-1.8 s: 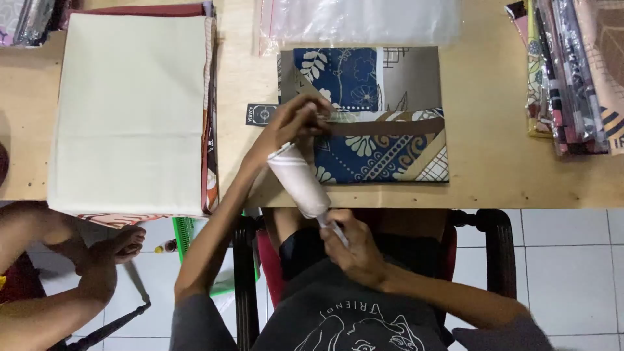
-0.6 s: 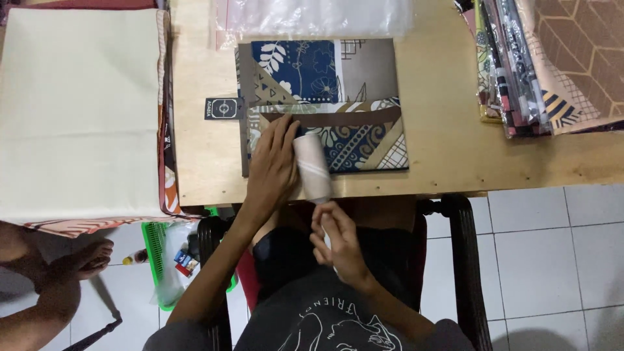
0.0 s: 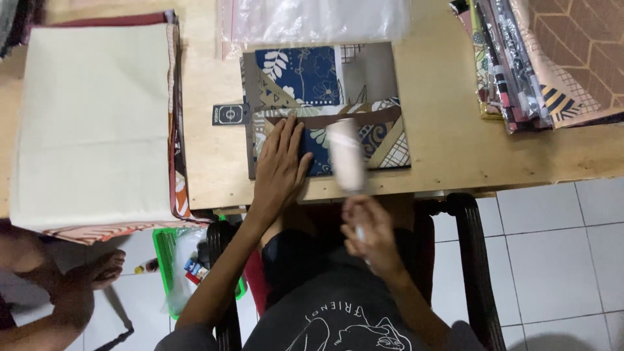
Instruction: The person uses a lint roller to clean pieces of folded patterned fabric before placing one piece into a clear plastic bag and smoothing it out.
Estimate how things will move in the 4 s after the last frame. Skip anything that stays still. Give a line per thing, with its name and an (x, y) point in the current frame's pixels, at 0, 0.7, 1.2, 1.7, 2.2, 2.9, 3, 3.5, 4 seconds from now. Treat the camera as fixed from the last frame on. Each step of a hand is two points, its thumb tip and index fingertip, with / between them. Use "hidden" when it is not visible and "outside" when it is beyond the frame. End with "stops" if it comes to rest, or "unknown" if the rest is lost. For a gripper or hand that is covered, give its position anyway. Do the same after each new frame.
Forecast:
white lint roller: (348, 166) (336, 165) (405, 149) (414, 91) (375, 56) (378, 62) (377, 49) (351, 53) (400, 31)
left hand: (312, 152)/(304, 124) (314, 154)/(304, 122) (314, 155)/(304, 124) (397, 187)/(422, 155) (399, 194)/(426, 156) (391, 155)/(412, 119) (392, 154)/(411, 117) (337, 72)/(324, 40) (332, 74)/(324, 38)
right hand: (356, 206)/(345, 207) (349, 202)/(335, 209) (407, 188)/(392, 189) (426, 129)/(438, 111) (397, 56)/(396, 55) (406, 67)/(405, 63) (402, 52)/(398, 47) (365, 100)/(355, 91) (402, 78)/(393, 77)

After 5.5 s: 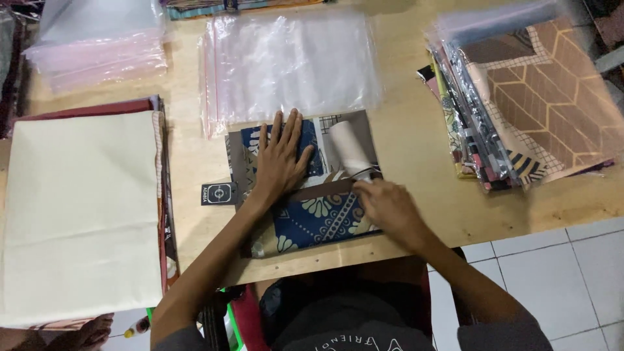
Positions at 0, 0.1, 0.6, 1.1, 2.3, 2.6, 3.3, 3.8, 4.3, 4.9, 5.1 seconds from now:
white lint roller: (352, 153) (371, 145) (276, 174) (254, 122) (260, 155) (249, 137) (240, 136) (297, 220) (374, 202) (323, 233) (379, 206)
left hand: (313, 147)/(303, 115) (313, 146)/(303, 114) (319, 234)/(320, 193) (319, 233)/(319, 192) (319, 233)/(320, 192) (319, 234)/(320, 192) (319, 235)/(319, 193) (290, 266)/(288, 229) (285, 259)/(291, 230) (303, 255)/(299, 216) (303, 257)/(300, 212)
right hand: (363, 198)/(353, 192) (377, 190)/(370, 184) (310, 176)/(298, 162) (283, 128)/(276, 115) (291, 152)/(282, 144) (276, 136)/(276, 130) (260, 134)/(278, 135) (325, 269)/(314, 265) (383, 244)/(372, 242) (339, 276)/(328, 273) (388, 250)/(376, 247)

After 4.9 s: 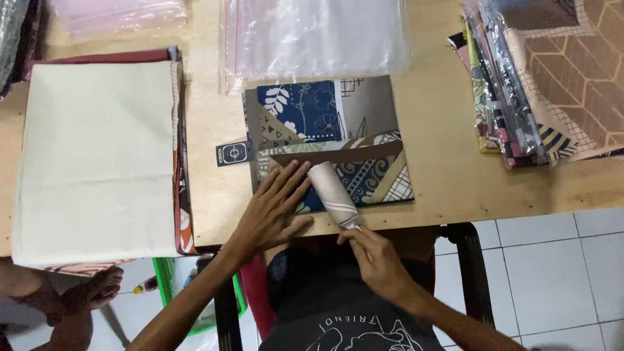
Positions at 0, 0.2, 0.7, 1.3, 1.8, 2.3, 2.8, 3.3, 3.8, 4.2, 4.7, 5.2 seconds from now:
white lint roller: (336, 199) (395, 177) (383, 150) (391, 145) (470, 112) (396, 45) (295, 158) (290, 84) (318, 120) (420, 77) (390, 155) (391, 172)
folded navy and brown patterned fabric: (328, 144) (328, 144) (328, 146) (330, 141) (359, 194) (325, 159) stops
left hand: (316, 219)/(314, 180) (316, 220)/(315, 175) (275, 207)/(278, 197) (273, 198)/(270, 200) (258, 226)/(255, 219) (253, 102)/(238, 74) (344, 235)/(359, 197) (342, 230)/(356, 190) (307, 128)/(290, 97) (310, 129)/(292, 95) (379, 121)/(396, 101) (378, 121)/(396, 103)
right hand: (350, 242)/(339, 238) (400, 221)/(389, 218) (399, 199)/(394, 185) (412, 185)/(407, 182) (490, 190)/(485, 184) (419, 82)/(409, 75) (331, 163)/(321, 150) (324, 102)/(319, 86) (335, 161)/(328, 157) (430, 116)/(428, 104) (418, 163)/(418, 150) (425, 180)/(427, 172)

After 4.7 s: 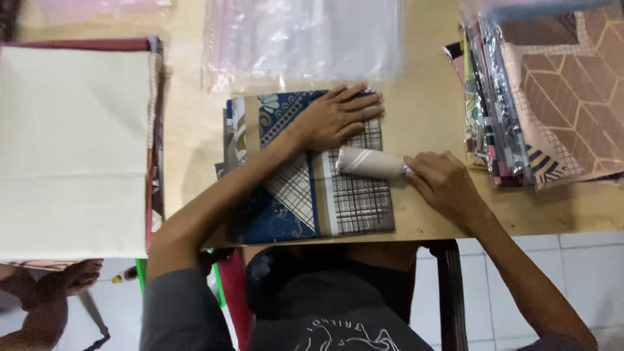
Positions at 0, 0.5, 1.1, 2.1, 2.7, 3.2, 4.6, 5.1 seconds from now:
white lint roller: (377, 165) (376, 182) (400, 214) (378, 84) (334, 205) (337, 207) (365, 109) (354, 96)
left hand: (367, 130)/(386, 110) (366, 130)/(386, 112) (384, 163)/(396, 142) (389, 216)/(416, 194) (348, 130)/(361, 108) (291, 177)/(292, 144) (393, 243)/(407, 206) (345, 240)/(362, 201)
right hand: (404, 175)/(406, 162) (410, 194)/(413, 185) (432, 226)/(435, 215) (399, 104)/(402, 94) (366, 209)/(364, 201) (347, 260)/(348, 250) (391, 119)/(397, 113) (384, 123)/(385, 103)

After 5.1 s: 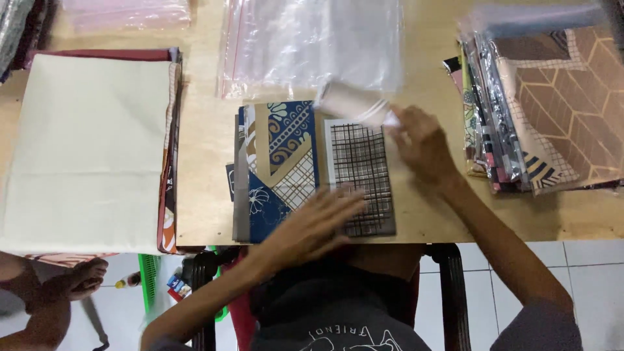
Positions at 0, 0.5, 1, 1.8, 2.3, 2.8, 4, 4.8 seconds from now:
white lint roller: (359, 105) (272, 119) (317, 159) (367, 135) (359, 108) (383, 145) (374, 100) (265, 127)
left hand: (348, 240)/(365, 203) (315, 237)/(326, 201) (338, 247)/(352, 217) (393, 258)/(414, 222) (385, 260)/(411, 226) (371, 148)/(389, 125) (387, 247)/(408, 212) (327, 238)/(337, 201)
right hand: (387, 130)/(388, 112) (303, 122)/(302, 114) (355, 169)/(346, 155) (401, 144)/(399, 135) (385, 117)/(385, 105) (412, 156)/(412, 147) (401, 110)/(399, 101) (296, 128)/(293, 121)

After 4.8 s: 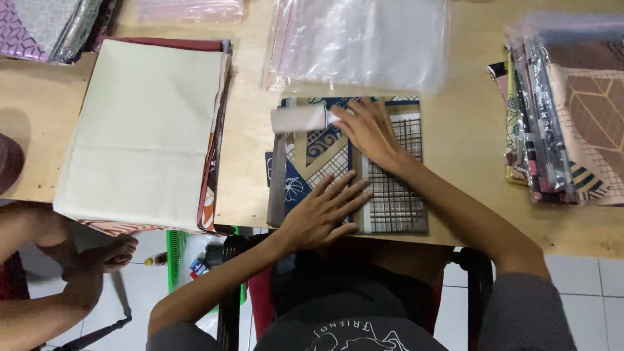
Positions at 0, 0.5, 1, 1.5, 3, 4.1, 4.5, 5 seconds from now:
white lint roller: (305, 119) (320, 122) (312, 222) (345, 211) (414, 114) (406, 107) (396, 147) (404, 111)
left hand: (359, 230)/(373, 194) (303, 128)/(309, 109) (310, 126)/(319, 124) (332, 195)/(328, 167) (429, 252)/(451, 220) (404, 328)/(440, 337) (422, 249)/(444, 217) (425, 249)/(449, 219)
right hand: (336, 122)/(333, 116) (357, 140)/(352, 131) (347, 263)/(345, 237) (348, 255)/(336, 260) (437, 131)/(446, 122) (441, 132)/(437, 114) (429, 158)/(424, 145) (437, 129)/(435, 115)

